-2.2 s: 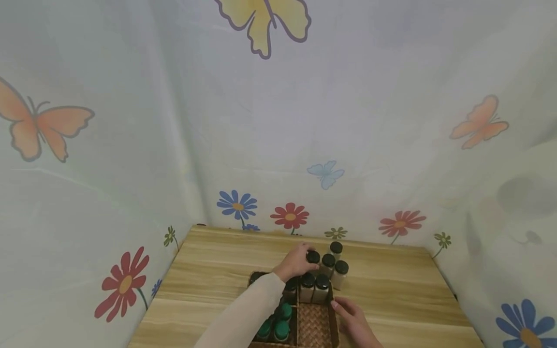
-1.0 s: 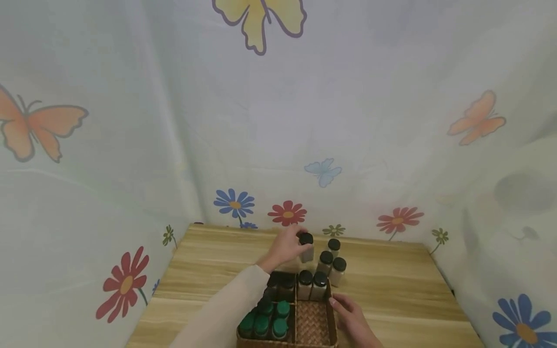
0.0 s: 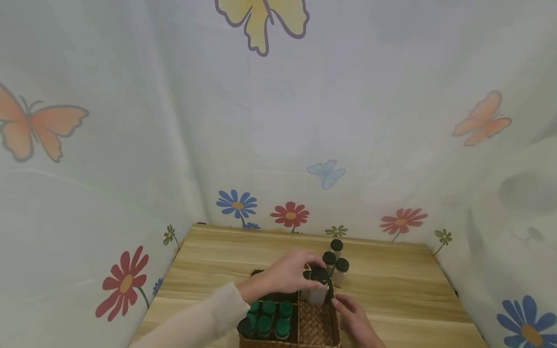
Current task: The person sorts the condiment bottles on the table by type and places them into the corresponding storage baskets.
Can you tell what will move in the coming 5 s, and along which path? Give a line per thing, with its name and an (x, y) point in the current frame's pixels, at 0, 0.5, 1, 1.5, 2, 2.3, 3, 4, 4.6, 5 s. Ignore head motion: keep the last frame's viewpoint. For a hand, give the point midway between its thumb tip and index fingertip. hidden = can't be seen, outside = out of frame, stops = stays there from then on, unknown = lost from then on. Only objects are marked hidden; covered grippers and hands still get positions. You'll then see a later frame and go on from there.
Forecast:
black-capped spice bottle: (319, 287) (312, 304) (308, 305) stops
left hand: (318, 274) (312, 293) (308, 294) (308, 296) (308, 297) (309, 302) (308, 301) (324, 252) stops

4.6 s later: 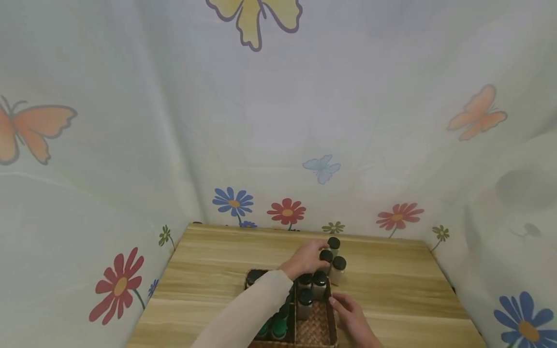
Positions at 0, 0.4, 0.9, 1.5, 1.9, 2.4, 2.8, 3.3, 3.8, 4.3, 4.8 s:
black-capped spice bottle: (325, 263) (325, 263) (325, 262) (322, 264) (316, 261) (316, 249) (321, 254) (326, 277) (325, 294) (321, 297) (321, 302)
left hand: (321, 253) (322, 252) (322, 254) (321, 257) (314, 252) (313, 240) (321, 245) (326, 267) (324, 283) (321, 288) (319, 294)

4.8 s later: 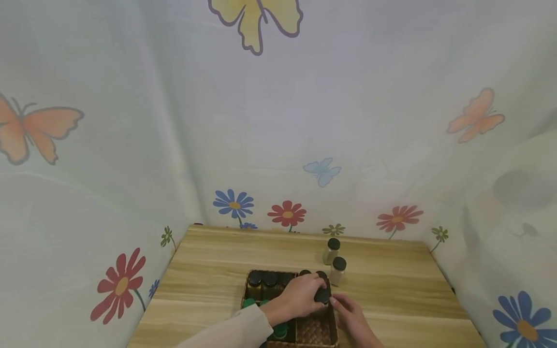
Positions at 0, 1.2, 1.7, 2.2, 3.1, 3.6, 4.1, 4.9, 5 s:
left hand: (319, 295) (327, 243) (326, 243) (325, 243) (330, 244) (328, 243) (324, 250) (318, 241) (319, 239)

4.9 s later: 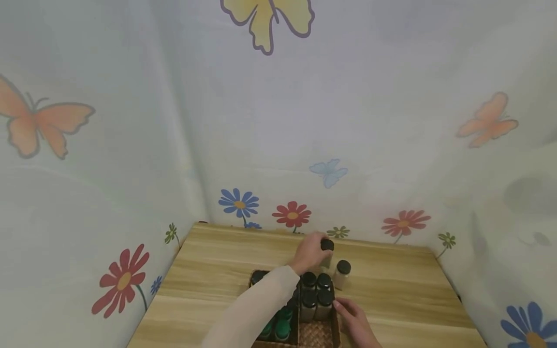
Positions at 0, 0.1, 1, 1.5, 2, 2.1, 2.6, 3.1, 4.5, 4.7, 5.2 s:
black-capped spice bottle: (326, 253) (326, 250) (330, 268) (321, 317) (309, 330) (309, 331) (308, 328) (309, 328) (306, 333) stops
left hand: (323, 243) (324, 241) (330, 258) (323, 306) (311, 323) (311, 323) (309, 318) (308, 318) (337, 271) (338, 269) (337, 266)

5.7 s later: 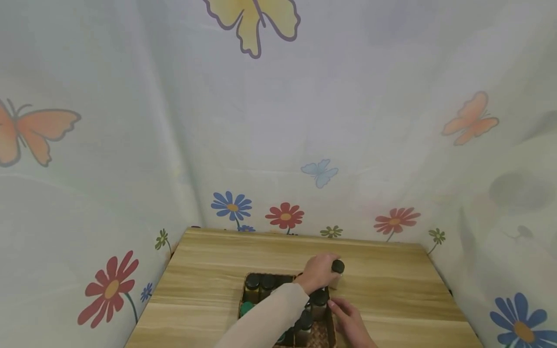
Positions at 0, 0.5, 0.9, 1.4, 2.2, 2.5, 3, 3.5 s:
black-capped spice bottle: (336, 274) (335, 275) (335, 276) (334, 267) (334, 292) (328, 306) (322, 323) (322, 330)
left hand: (333, 263) (333, 265) (333, 267) (333, 258) (334, 283) (329, 299) (324, 313) (322, 321)

